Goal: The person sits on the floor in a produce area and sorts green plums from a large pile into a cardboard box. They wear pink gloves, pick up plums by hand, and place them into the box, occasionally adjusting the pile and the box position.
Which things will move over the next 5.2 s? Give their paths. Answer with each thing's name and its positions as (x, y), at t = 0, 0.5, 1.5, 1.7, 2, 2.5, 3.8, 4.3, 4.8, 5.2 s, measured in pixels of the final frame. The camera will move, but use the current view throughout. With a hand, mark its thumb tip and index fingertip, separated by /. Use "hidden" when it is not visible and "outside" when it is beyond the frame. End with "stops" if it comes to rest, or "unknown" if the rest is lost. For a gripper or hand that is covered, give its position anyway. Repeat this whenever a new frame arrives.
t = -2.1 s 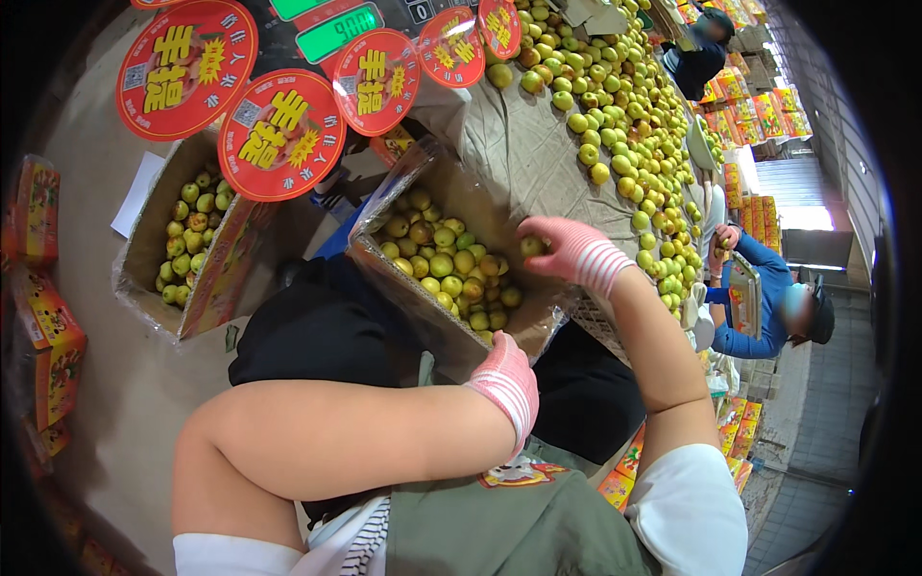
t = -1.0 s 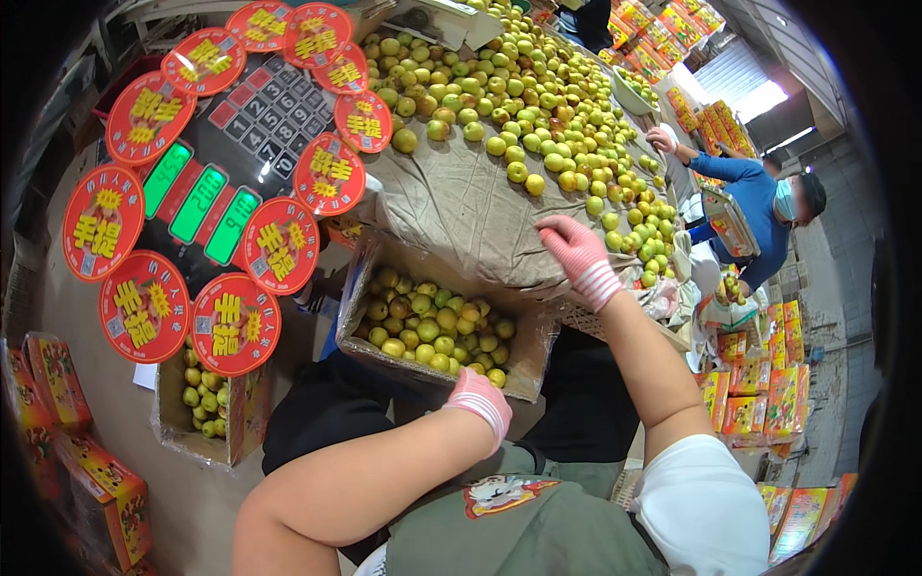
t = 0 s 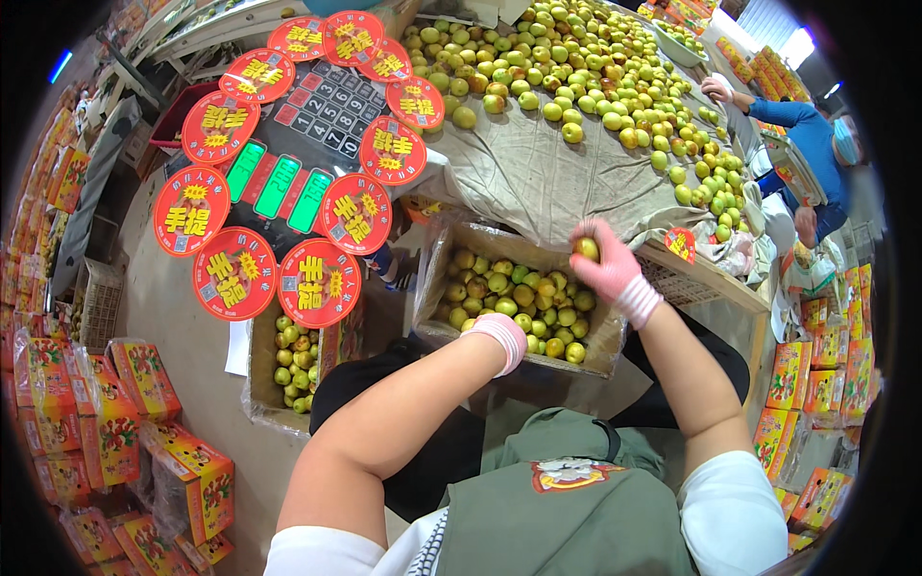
plastic-lined cardboard box of plums: (521, 300) (521, 300) (521, 300) (521, 300) (521, 300) (521, 300) (538, 309) (540, 314) stops
round red sticker: (680, 243) (680, 243) (680, 243) (683, 243) (701, 258) (641, 360) (502, 365) (492, 358) (501, 350) hidden
yellow-green plum: (586, 251) (608, 179) hidden hidden hidden hidden hidden hidden hidden hidden
left hand: (497, 358)/(500, 356) (543, 394)/(564, 373) (448, 394)/(447, 390) (460, 385)/(466, 360) (468, 355)/(466, 343) (466, 335)/(475, 333) (488, 349)/(499, 309) (486, 337)/(490, 306) (487, 333)/(487, 318) (478, 330)/(489, 319)
right hand: (574, 260)/(574, 237) (592, 184)/(600, 164) (704, 252)/(711, 246) (681, 229)/(684, 222) (698, 253)/(702, 244) (636, 353)/(644, 338) (491, 359)/(509, 340) (493, 351)/(496, 348) (518, 341)/(517, 336) (475, 360)/(468, 340)

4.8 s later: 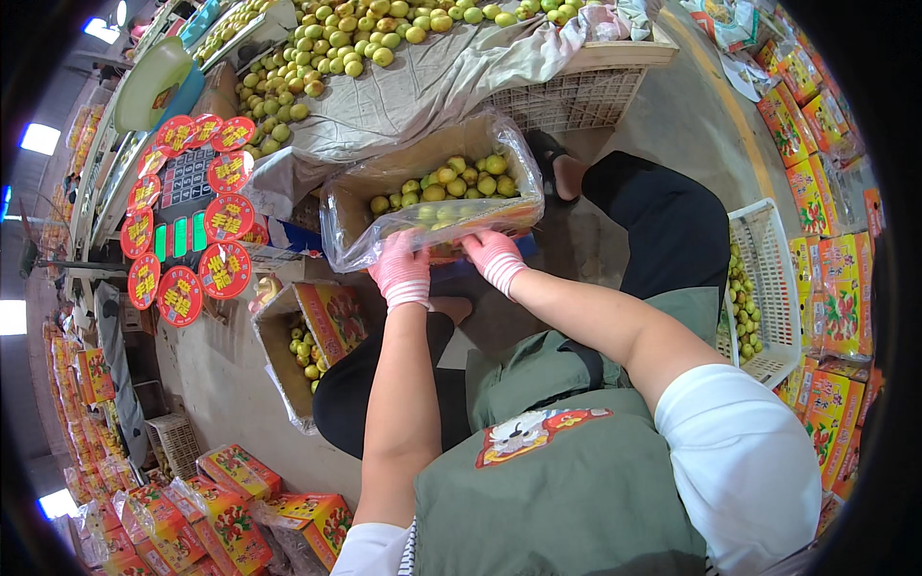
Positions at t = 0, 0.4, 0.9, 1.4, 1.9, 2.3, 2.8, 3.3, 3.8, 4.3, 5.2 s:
plastic-lined cardboard box of plums: (432, 192) (433, 192) (429, 195) (439, 202) (427, 201) (444, 172) (633, 92) (685, 121) (828, 213) stops
left hand: (427, 244)/(418, 232) (418, 246)/(421, 232) (415, 243)/(419, 232) (434, 233)/(427, 235) (443, 244)/(438, 238) (439, 238)/(436, 235) (596, 233)/(611, 214) (520, 298)/(531, 272) (550, 279)/(550, 259) (548, 278)/(547, 258) (329, 442)/(318, 432)
right hand: (462, 234)/(467, 232) (440, 273)/(429, 262) (435, 251)/(427, 248) (578, 199)/(569, 208) (519, 187)/(519, 206) (505, 185)/(509, 201) (646, 131)/(642, 152) (709, 172)/(704, 176) (698, 228)/(691, 228) (726, 257)/(723, 258) (662, 177)/(657, 177)

